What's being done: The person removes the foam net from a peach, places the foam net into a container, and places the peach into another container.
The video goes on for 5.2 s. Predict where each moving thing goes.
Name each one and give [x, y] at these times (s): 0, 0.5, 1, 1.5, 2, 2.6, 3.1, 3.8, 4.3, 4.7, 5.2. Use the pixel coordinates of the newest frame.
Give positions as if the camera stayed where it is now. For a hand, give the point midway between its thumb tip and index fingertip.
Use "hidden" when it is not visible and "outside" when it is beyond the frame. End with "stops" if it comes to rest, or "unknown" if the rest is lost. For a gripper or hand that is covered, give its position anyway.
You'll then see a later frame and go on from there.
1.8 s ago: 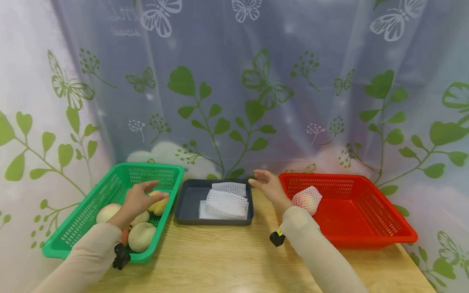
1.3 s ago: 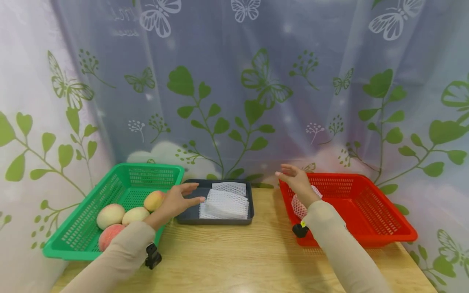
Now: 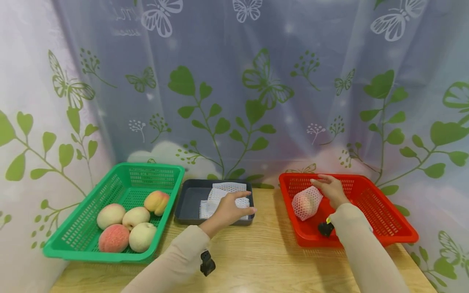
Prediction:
pink and yellow peach: [305, 204] [305, 204] [304, 204] [303, 204] [302, 203] [302, 203] [303, 203] [306, 195] [306, 189] [300, 187] [280, 193]
white foam net: [307, 203] [307, 203] [306, 202] [304, 202] [303, 200] [302, 200] [304, 199] [308, 192] [309, 185] [304, 183] [285, 189]
left hand: [254, 198] [277, 211] [293, 218] [291, 216] [290, 217] [291, 217] [291, 217] [291, 217] [291, 218] [287, 216] [271, 204]
right hand: [311, 176] [310, 185] [308, 190] [305, 195] [298, 198] [297, 204] [299, 201] [301, 191] [302, 185] [299, 182] [282, 186]

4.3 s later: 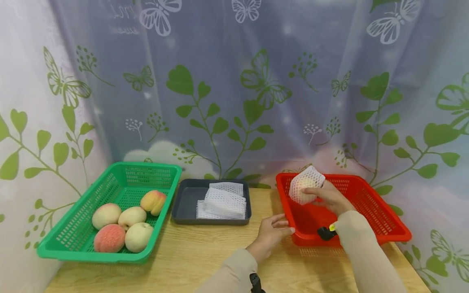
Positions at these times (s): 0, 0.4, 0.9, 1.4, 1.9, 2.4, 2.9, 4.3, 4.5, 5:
pink and yellow peach: [303, 189] [298, 186] [279, 192] [264, 202] [250, 211] [236, 217] [229, 226] [225, 234] stops
white foam net: [306, 185] [302, 183] [283, 189] [267, 199] [254, 208] [240, 215] [233, 225] [228, 233] stops
left hand: [288, 218] [284, 216] [268, 204] [250, 202] [240, 208] [231, 212] [224, 220] [217, 226] stops
right hand: [299, 185] [296, 181] [279, 186] [264, 195] [251, 204] [238, 211] [238, 218] [241, 225] stops

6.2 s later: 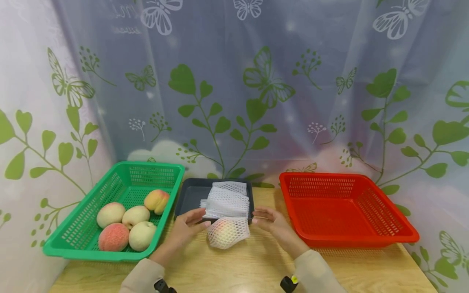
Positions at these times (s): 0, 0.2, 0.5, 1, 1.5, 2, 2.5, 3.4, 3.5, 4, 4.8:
pink and yellow peach: [224, 234] [224, 234] [224, 234] [224, 234] [224, 234] [224, 234] [225, 233] [228, 234] [229, 233] [232, 231] [237, 228]
white foam net: [228, 232] [228, 232] [228, 232] [228, 232] [228, 232] [228, 232] [228, 232] [231, 233] [231, 232] [235, 231] [240, 228]
left hand: [209, 212] [205, 207] [196, 202] [188, 202] [191, 202] [207, 212] [216, 223] [226, 225] [226, 225] [229, 222] [219, 218]
right hand: [254, 210] [257, 206] [263, 202] [270, 202] [269, 203] [252, 210] [240, 218] [233, 223] [233, 222] [237, 220] [242, 215]

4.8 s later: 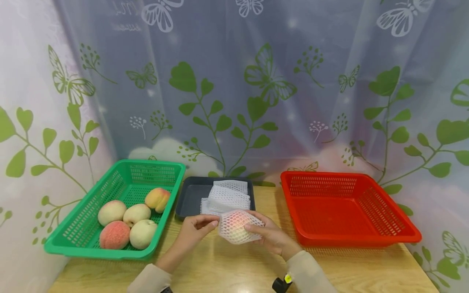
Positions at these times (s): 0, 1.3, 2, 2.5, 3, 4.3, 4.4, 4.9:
pink and yellow peach: [237, 227] [231, 230] [224, 226] [210, 216] [187, 205] [130, 186] [129, 184] [128, 180]
white foam net: [240, 227] [237, 228] [235, 225] [239, 216] [245, 195] [234, 185] [233, 187] [230, 192]
left hand: [220, 217] [222, 223] [218, 221] [209, 210] [187, 199] [133, 179] [132, 177] [133, 174]
right hand: [243, 214] [245, 217] [249, 210] [256, 203] [260, 186] [247, 184] [246, 186] [242, 192]

